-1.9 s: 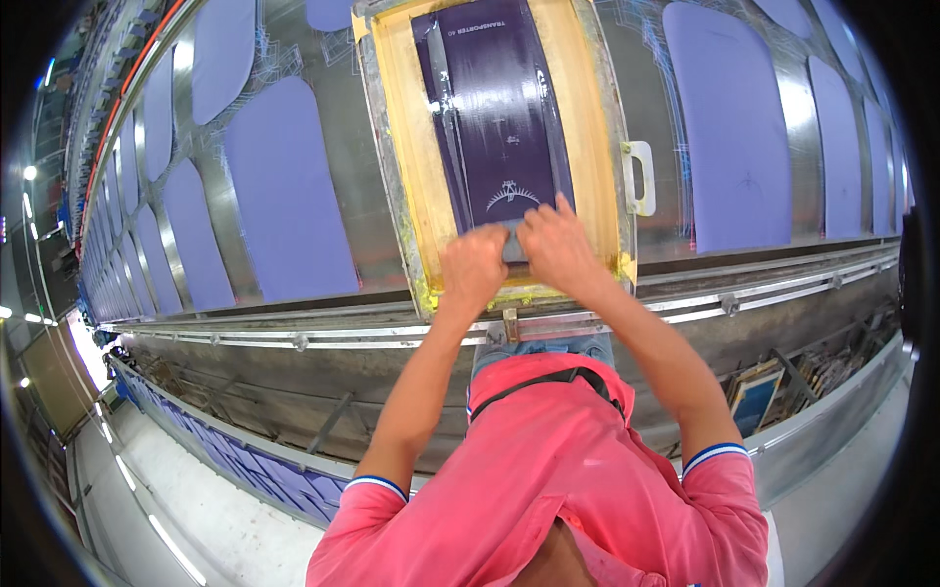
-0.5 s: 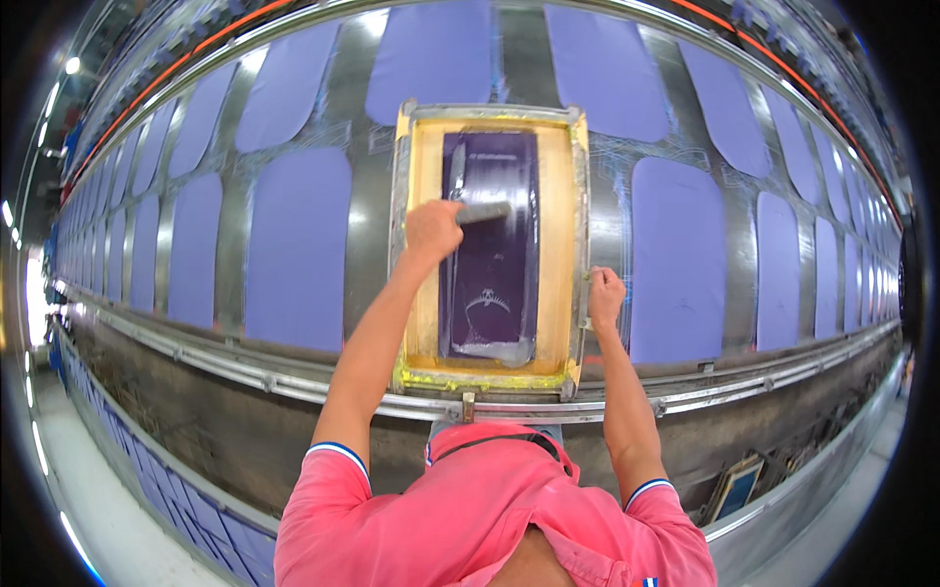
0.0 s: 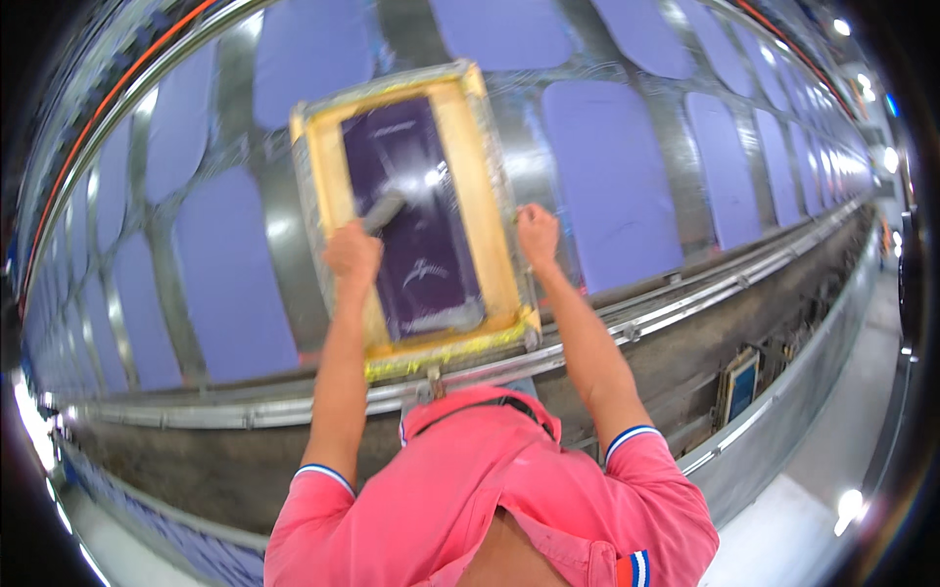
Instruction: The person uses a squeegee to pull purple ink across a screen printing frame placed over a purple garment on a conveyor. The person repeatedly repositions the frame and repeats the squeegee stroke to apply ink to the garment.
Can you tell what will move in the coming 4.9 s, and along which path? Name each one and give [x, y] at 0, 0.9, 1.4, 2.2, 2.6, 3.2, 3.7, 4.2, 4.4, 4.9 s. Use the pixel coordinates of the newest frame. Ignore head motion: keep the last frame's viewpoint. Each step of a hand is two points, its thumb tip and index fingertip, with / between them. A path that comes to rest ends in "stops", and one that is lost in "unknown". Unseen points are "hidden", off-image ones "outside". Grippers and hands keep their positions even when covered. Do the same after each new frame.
yellow screen printing frame: [414, 220] [416, 223] [416, 223] [416, 223] [416, 223] [416, 223] [423, 209] [254, 263] [242, 268] [242, 272]
gray squeegee: [378, 217] [401, 136] [402, 147] [408, 171] [404, 119] [446, 335] [448, 328] [263, 369] [242, 370] [230, 328]
left hand: [362, 236]/[360, 229] [381, 148]/[388, 139] [383, 154]/[386, 148] [386, 181]/[393, 171] [381, 128]/[389, 117] [432, 342]/[437, 328] [423, 341]/[428, 328] [243, 377]/[249, 362] [226, 381]/[231, 368] [222, 342]/[224, 329]
right hand: [521, 209]/[522, 212] [415, 142]/[417, 121] [422, 141]/[420, 142] [429, 168]/[428, 167] [420, 115]/[419, 114] [460, 333]/[456, 309] [538, 192]/[540, 201] [310, 258]/[320, 265] [289, 263]/[300, 266] [264, 257]/[276, 246]

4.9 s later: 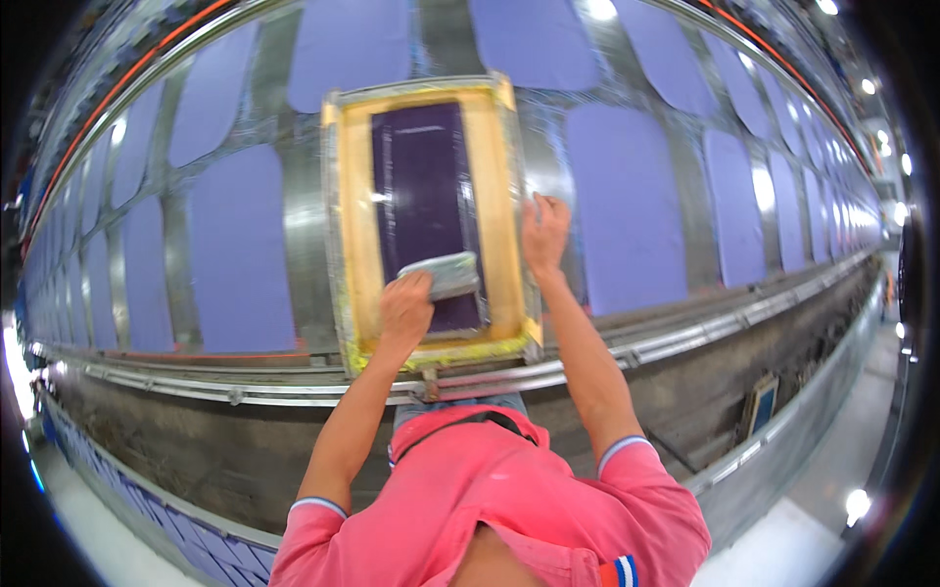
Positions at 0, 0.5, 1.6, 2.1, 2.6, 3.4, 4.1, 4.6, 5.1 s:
yellow screen printing frame: [429, 220] [430, 221] [430, 221] [430, 221] [430, 221] [358, 207] [287, 243] [273, 248] [273, 248]
gray squeegee: [439, 277] [428, 90] [435, 190] [433, 115] [442, 328] [378, 326] [267, 354] [251, 227] [260, 134]
left hand: [419, 294]/[428, 277] [406, 95]/[408, 91] [413, 194]/[419, 188] [410, 119]/[415, 116] [428, 333]/[434, 324] [364, 334]/[366, 327] [256, 361]/[260, 352] [240, 238]/[246, 231] [243, 142]/[251, 134]
right hand: [524, 204]/[533, 196] [444, 97]/[438, 91] [455, 189]/[453, 187] [452, 117]/[448, 116] [463, 328]/[457, 319] [469, 208]/[469, 218] [352, 235]/[363, 241] [265, 216]/[271, 200] [273, 133]/[273, 129]

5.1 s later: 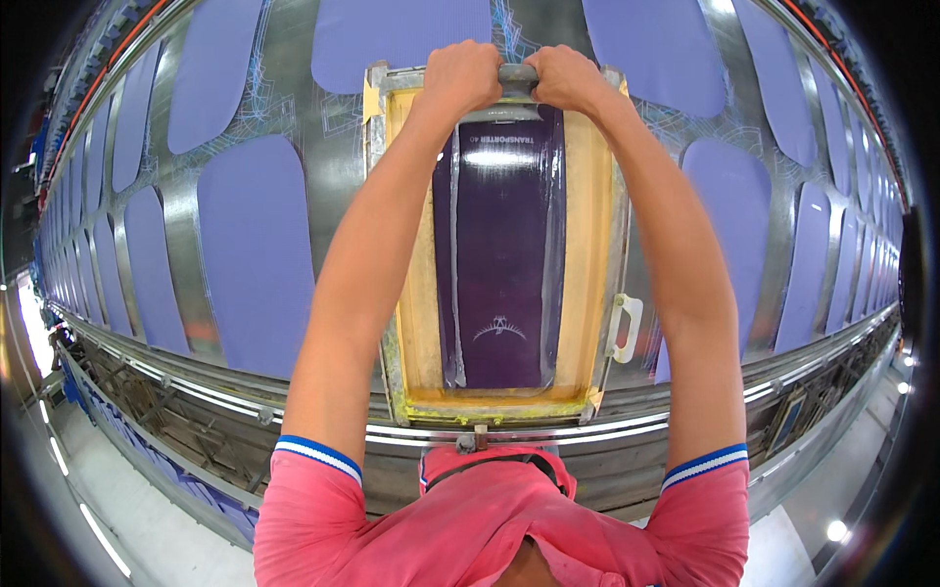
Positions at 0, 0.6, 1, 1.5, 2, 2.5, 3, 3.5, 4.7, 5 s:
yellow screen printing frame: [499, 247] [499, 247] [499, 247] [499, 247] [499, 247] [509, 224] [307, 232] [309, 248] [293, 253] [293, 253]
gray squeegee: [514, 82] [501, 384] [512, 195] [518, 135] [502, 386] [516, 380] [307, 366] [302, 370] [286, 300] [298, 364]
left hand: [485, 86]/[493, 76] [479, 386]/[495, 373] [481, 200]/[488, 189] [488, 143]/[496, 133] [482, 388]/[494, 376] [486, 382]/[496, 372] [290, 370]/[298, 359] [285, 376]/[292, 363] [269, 301]/[277, 293] [284, 363]/[294, 354]
right hand: [545, 91]/[533, 82] [526, 381]/[521, 376] [541, 200]/[538, 192] [548, 141]/[541, 137] [528, 384]/[529, 367] [653, 259]/[649, 258] [407, 263]/[416, 267] [394, 264]/[405, 263] [303, 300]/[299, 293] [318, 367]/[313, 361]

